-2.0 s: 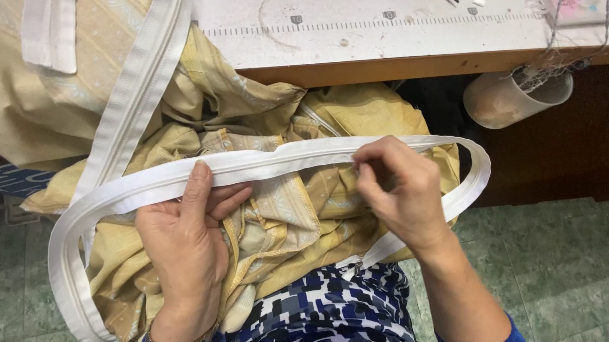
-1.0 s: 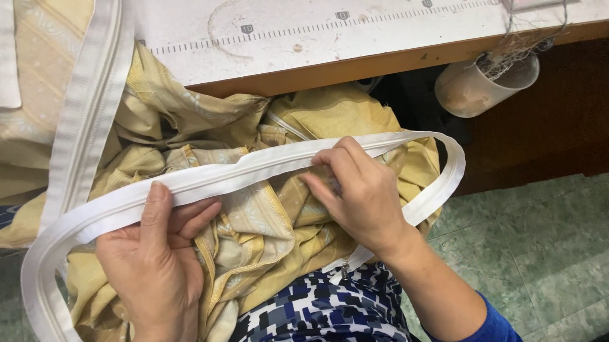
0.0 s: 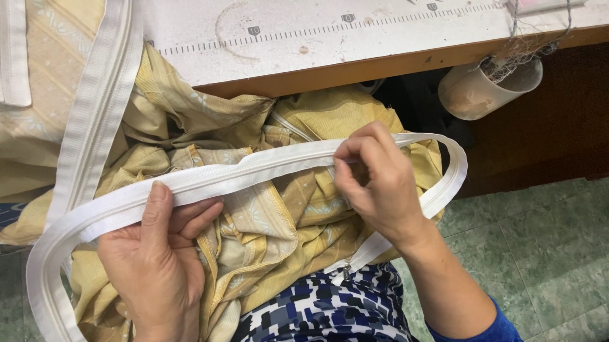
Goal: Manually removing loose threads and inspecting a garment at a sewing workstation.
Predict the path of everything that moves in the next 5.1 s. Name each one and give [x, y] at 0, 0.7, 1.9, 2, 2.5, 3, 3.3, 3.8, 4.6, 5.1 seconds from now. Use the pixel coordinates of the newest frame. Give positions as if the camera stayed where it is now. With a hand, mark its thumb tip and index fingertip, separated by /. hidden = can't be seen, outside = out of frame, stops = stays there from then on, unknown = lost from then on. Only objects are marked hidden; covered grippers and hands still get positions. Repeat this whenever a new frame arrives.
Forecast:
long white zipper: [162, 190] [170, 187] [193, 197] [203, 191] [204, 191] [214, 191] [256, 177] [251, 174] [245, 157] [274, 85]
left hand: [161, 185]/[173, 190] [156, 186]/[166, 186] [249, 146]/[278, 141] [242, 149]/[269, 146] [250, 150]/[277, 146] [248, 154]/[270, 153] [248, 153]/[263, 156] [235, 150]/[255, 147] [226, 133]/[247, 127] [389, 158]/[392, 154]
right hand: [339, 157]/[342, 161] [350, 149]/[354, 151] [377, 140]/[374, 143] [403, 127]/[411, 129] [367, 156]/[365, 161] [351, 151]/[347, 156] [549, 60]/[550, 17] [455, 150]/[448, 134] [431, 179]/[430, 159] [415, 180]/[409, 169]

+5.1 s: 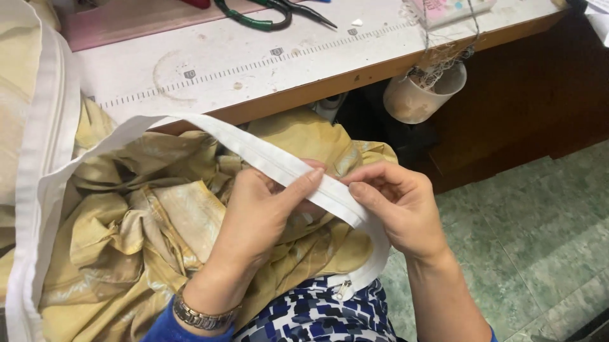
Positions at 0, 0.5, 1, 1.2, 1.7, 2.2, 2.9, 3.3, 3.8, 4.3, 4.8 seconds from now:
long white zipper: [205, 123] [191, 131] [196, 135] [203, 139] [196, 134] [192, 135] [187, 131] [196, 139] [191, 128] [99, 139] [69, 174]
left hand: [320, 174]/[327, 169] [305, 169]/[322, 169] [287, 168]/[305, 166] [272, 151]/[293, 158] [256, 139]/[278, 143] [241, 136]/[262, 138] [231, 125]/[253, 128] [319, 167]/[317, 181] [302, 161]/[306, 167] [310, 180]/[315, 179] [127, 152]/[134, 140]
right hand: [350, 190]/[345, 180] [322, 181]/[322, 182] [410, 123]/[408, 139] [437, 102]/[438, 73] [342, 203]/[348, 199] [450, 77]/[453, 53] [345, 218]/[337, 207] [340, 211]/[338, 211] [400, 142]/[398, 145] [269, 162]/[269, 167] [288, 189]/[273, 152]

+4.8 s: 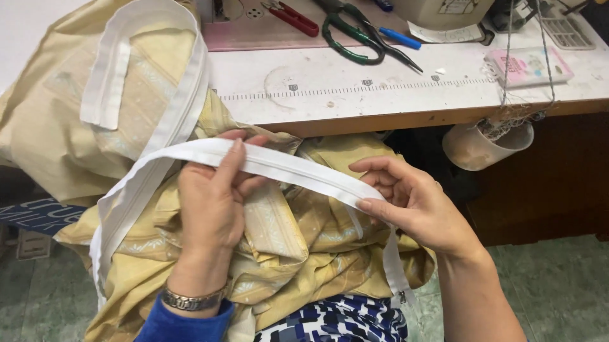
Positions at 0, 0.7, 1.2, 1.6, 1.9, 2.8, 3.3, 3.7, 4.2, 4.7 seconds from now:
long white zipper: [195, 150] [204, 154] [181, 171] [182, 192] [175, 190] [175, 192] [179, 185] [161, 200] [161, 194] [168, 195]
left hand: [241, 143]/[243, 134] [236, 143]/[244, 137] [205, 153]/[221, 142] [231, 174]/[251, 161] [201, 179]/[219, 162] [146, 183]/[168, 167] [102, 182]/[131, 166] [186, 185]/[204, 169] [96, 189]/[115, 174] [58, 196]/[63, 179]
right hand: [360, 204]/[353, 169] [370, 199]/[368, 193] [415, 183]/[409, 178] [311, 188]/[301, 166] [315, 188]/[310, 186] [325, 180]/[328, 189] [392, 170]/[396, 170] [278, 195]/[266, 166] [344, 173]/[349, 182] [386, 163]/[390, 168]

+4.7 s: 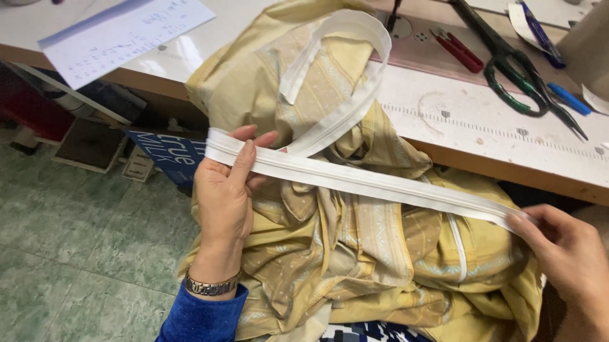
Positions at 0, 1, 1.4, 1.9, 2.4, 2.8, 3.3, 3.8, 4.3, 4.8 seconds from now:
long white zipper: [304, 171] [466, 47] outside outside outside outside outside outside outside outside
left hand: [252, 144]/[253, 131] [395, 66]/[400, 80] outside outside/[289, 28] outside outside outside outside [229, 46]/[220, 42] [227, 21]/[227, 29]
right hand: [510, 217]/[510, 224] [510, 92]/[517, 54] unknown

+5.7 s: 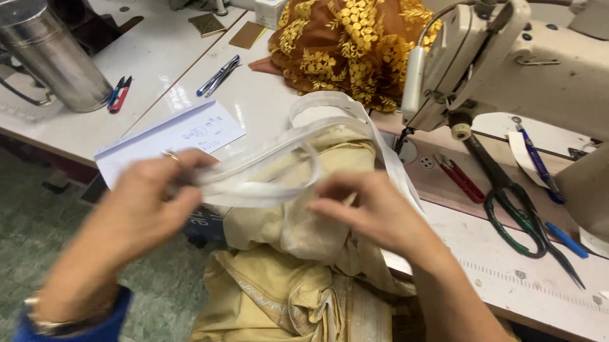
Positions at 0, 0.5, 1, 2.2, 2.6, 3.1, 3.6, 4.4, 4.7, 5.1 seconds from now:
long white zipper: [304, 138] [267, 129] [452, 135] [391, 164] [368, 158] [397, 124] [450, 197] [438, 219] [437, 226] [427, 230]
right hand: [304, 211]/[310, 192] [359, 200]/[356, 196] [596, 177]/[572, 187] [412, 105]/[437, 2] outside/[466, 30] unknown

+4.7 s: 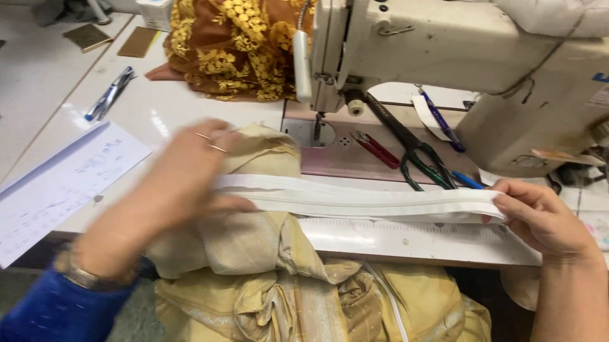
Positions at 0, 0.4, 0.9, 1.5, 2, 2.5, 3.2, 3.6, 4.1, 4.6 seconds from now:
long white zipper: [362, 201] [357, 206] [394, 203] [380, 188] [353, 234] [343, 237] [324, 212] [331, 202] [321, 209] [320, 219]
left hand: [252, 210]/[255, 142] [344, 232]/[351, 186] [320, 207]/[307, 205] [320, 158]/[324, 137] [340, 184]/[384, 183] [356, 243]/[359, 210] [318, 194]/[319, 180] [331, 206]/[332, 208] [291, 164]/[295, 181] [339, 248]/[340, 170]
right hand: [496, 200]/[488, 211] [520, 212]/[511, 217] [590, 215]/[572, 224] [457, 327]/[459, 309] [381, 152]/[364, 164] [370, 154]/[366, 184] [365, 222]/[343, 223] [331, 234]/[333, 191] [361, 222]/[359, 221] [340, 242]/[355, 236]

